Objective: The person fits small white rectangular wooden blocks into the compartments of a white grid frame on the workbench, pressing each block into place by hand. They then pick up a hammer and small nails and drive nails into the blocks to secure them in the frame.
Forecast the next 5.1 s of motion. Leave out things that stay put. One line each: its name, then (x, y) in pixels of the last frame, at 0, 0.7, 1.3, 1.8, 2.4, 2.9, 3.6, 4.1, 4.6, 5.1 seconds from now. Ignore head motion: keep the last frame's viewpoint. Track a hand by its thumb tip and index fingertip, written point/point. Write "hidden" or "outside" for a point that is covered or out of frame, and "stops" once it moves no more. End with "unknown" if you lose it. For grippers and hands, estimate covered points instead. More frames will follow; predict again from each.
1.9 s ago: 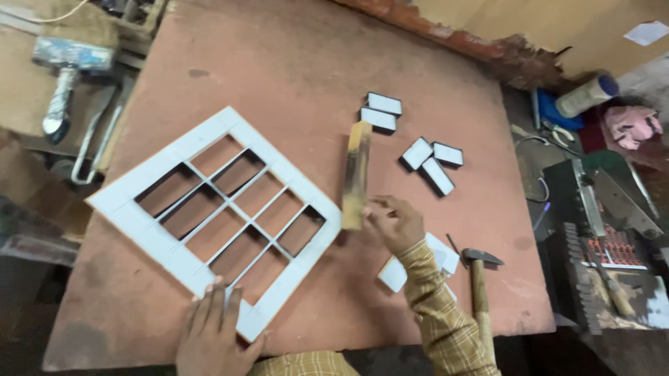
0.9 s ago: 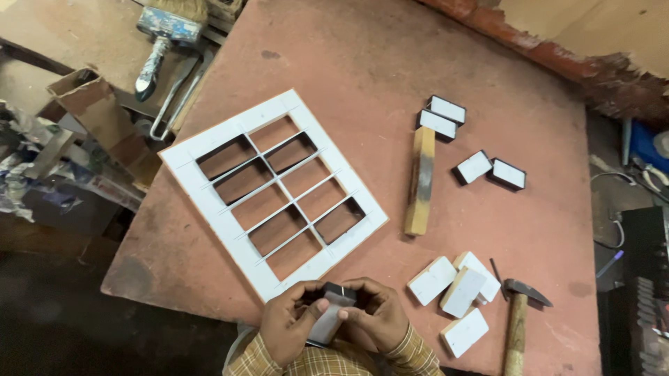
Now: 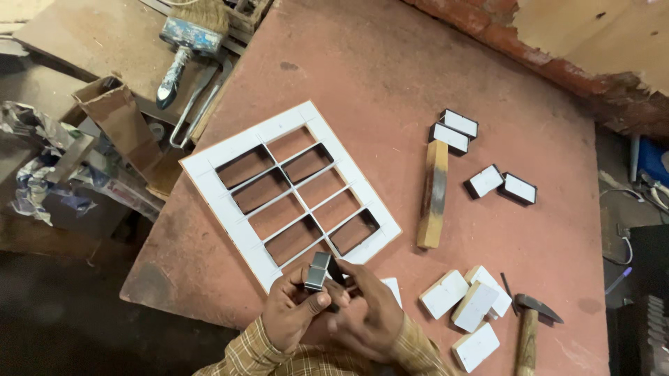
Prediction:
long wooden stick with dark middle: (433, 194) (433, 194) (440, 195) (365, 180) (352, 160) (339, 165) (340, 142) (330, 143) (298, 174) (339, 155)
black rectangular metal band: (324, 277) (286, 135) (292, 139) stops
left hand: (328, 294)/(330, 285) (291, 158)/(282, 143) (287, 165)/(283, 159) (282, 163)/(285, 154) (286, 161)/(284, 154) (283, 161)/(284, 155) (289, 157)/(282, 153) (257, 109)/(243, 85) (210, 87)/(200, 84) (215, 85)/(205, 85)
right hand: (335, 316)/(343, 265) (299, 135)/(272, 110) (426, 199)/(434, 211) (361, 223)/(368, 203) (353, 194)/(369, 171) (347, 196)/(363, 170) (337, 175)/(356, 147) (337, 175)/(354, 144) (318, 209)/(326, 170) (337, 194)/(356, 156)

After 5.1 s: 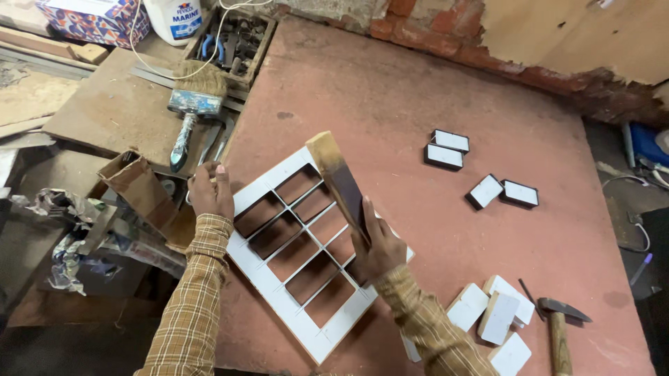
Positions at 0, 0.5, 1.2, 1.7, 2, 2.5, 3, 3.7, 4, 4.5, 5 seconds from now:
long wooden stick with dark middle: (343, 189) (311, 192) (431, 194) (431, 194) (431, 194) (431, 194) (431, 194) (431, 194) (431, 194) (438, 196) (395, 221)
small white wooden block: (485, 190) (485, 190) (494, 187) (386, 316) (372, 369) (376, 359) (384, 327) stops
black rectangular metal band: (484, 192) (484, 192) (492, 188) (381, 312) (371, 367) (356, 356) (340, 306) (331, 219) stops
left hand: (224, 147)/(215, 147) (229, 145)/(218, 143) (247, 152)/(242, 151) (387, 315)/(379, 302) (365, 348)/(370, 339) (360, 335)/(365, 332) (350, 319)/(348, 314) (327, 240)/(336, 228) (321, 244)/(332, 234) (316, 247)/(327, 238) (315, 249)/(330, 236)
right hand: (347, 226)/(359, 189) (326, 220)/(328, 184) (473, 178)/(520, 184) (385, 339)/(401, 292) (384, 358)/(377, 339) (397, 346)/(371, 329) (362, 354)/(378, 293) (355, 215)/(325, 197) (348, 223)/(319, 196) (440, 211)/(431, 214) (404, 258)/(417, 231)

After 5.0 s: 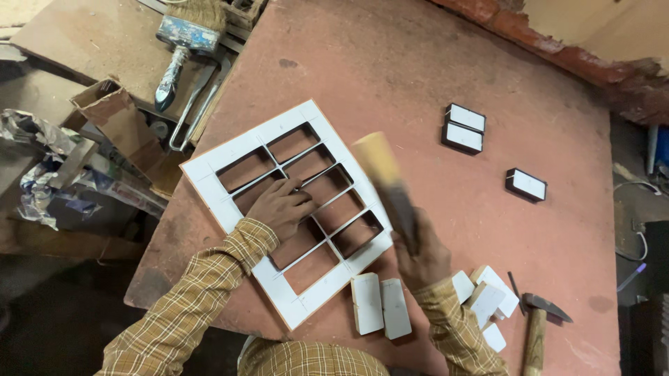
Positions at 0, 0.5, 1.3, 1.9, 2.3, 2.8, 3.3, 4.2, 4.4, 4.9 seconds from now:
long wooden stick with dark middle: (392, 195) (397, 207) (444, 229) (391, 210) (386, 207) (382, 198) (354, 212) (367, 214) (382, 209) (456, 194)
left hand: (303, 213)/(320, 202) (301, 214)/(320, 203) (307, 212)/(313, 205) (316, 207)/(318, 200) (315, 207)/(322, 197) (311, 210)/(321, 201) (272, 184)/(268, 163) (262, 173)/(257, 159) (289, 182)/(279, 158) (315, 186)/(309, 179)
right hand: (395, 235)/(414, 209) (400, 245)/(421, 219) (411, 289)/(405, 243) (394, 250)/(415, 212) (388, 244)/(406, 210) (381, 236)/(399, 203) (362, 253)/(374, 219) (372, 255)/(383, 224) (388, 252)/(398, 224) (492, 193)/(511, 169)

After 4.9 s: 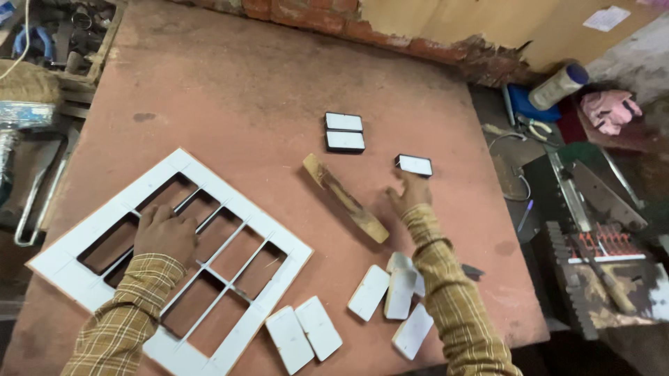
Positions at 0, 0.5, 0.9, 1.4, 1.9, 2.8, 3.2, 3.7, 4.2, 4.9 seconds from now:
long wooden stick with dark middle: (345, 200) (345, 200) (345, 200) (345, 200) (345, 200) (345, 200) (345, 200) (344, 231) (309, 252) (277, 235)
small white wooden block with bare underside: (415, 164) (394, 170) (291, 327) (308, 375) (334, 336) (287, 286) stops
black rectangular metal band: (414, 166) (395, 171) (292, 323) (288, 369) (262, 348) (210, 262) (202, 258) (205, 257) (198, 259) (185, 262)
left hand: (204, 232)/(195, 227) (245, 265)/(234, 240) (288, 334)/(287, 307) (300, 353)/(299, 345) (276, 340)/(264, 338) (238, 278)/(236, 255) (232, 272)/(235, 256) (234, 278)/(232, 270) (236, 279)/(236, 269) (236, 272)/(232, 271)
right hand: (379, 183)/(386, 157) (381, 167)/(395, 156) (294, 321)/(309, 302) (331, 360)/(306, 337) (351, 335)/(350, 295) (261, 237)/(232, 223) (301, 214)/(313, 176) (342, 246)/(345, 238) (320, 290)/(332, 248) (292, 266)/(301, 230)

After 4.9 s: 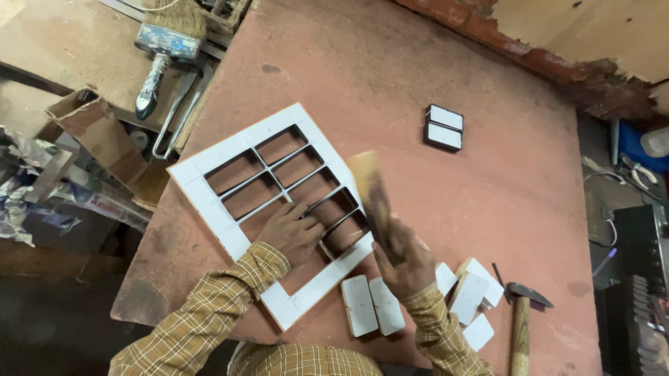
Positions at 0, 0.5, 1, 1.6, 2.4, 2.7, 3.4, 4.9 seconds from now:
white grid frame: (287, 204) (287, 204) (287, 204) (287, 204) (278, 177) stops
long wooden stick with dark middle: (377, 209) (378, 208) (346, 240) (374, 228) (504, 211) (494, 154) (401, 209) (436, 218)
small white wooden block: (444, 136) (444, 136) (444, 136) (444, 136) (444, 136) (444, 136) (444, 136) (326, 308)
black rectangular metal band: (330, 209) (342, 210) (347, 204) stops
black rectangular metal band: (442, 138) (442, 138) (442, 138) (442, 138) (442, 138) (442, 138) (442, 138) (324, 304)
left hand: (321, 232)/(317, 230) (321, 234)/(317, 229) (280, 229)/(276, 216) (270, 224)/(262, 209) (293, 275)/(304, 251) (299, 262)/(302, 241) (289, 272)/(299, 248) (325, 283)/(320, 253)
right hand: (378, 243)/(398, 211) (378, 244)/(399, 215) (361, 283)/(368, 246) (379, 269)/(391, 235) (504, 213)/(518, 189) (479, 159)/(487, 146) (432, 195)/(397, 190) (319, 335)/(319, 260)

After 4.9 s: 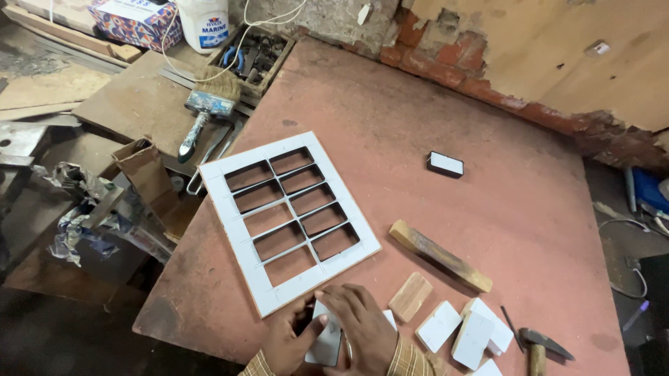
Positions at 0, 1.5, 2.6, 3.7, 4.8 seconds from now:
long wooden stick with dark middle: (440, 257) (440, 257) (440, 257) (440, 257) (405, 254)
small white wooden block: (325, 336) (316, 337) (303, 329) stops
black rectangular metal band: (324, 334) (255, 310) (262, 296) (254, 220) (264, 223)
left hand: (327, 315)/(325, 286) (273, 318)/(279, 315) (286, 336)/(272, 291) (260, 245)/(272, 237) (262, 246)/(264, 243)
right hand: (318, 365)/(320, 289) (322, 345)/(319, 317) (320, 329)/(316, 287) (322, 219)/(295, 201) (403, 281)/(399, 277)

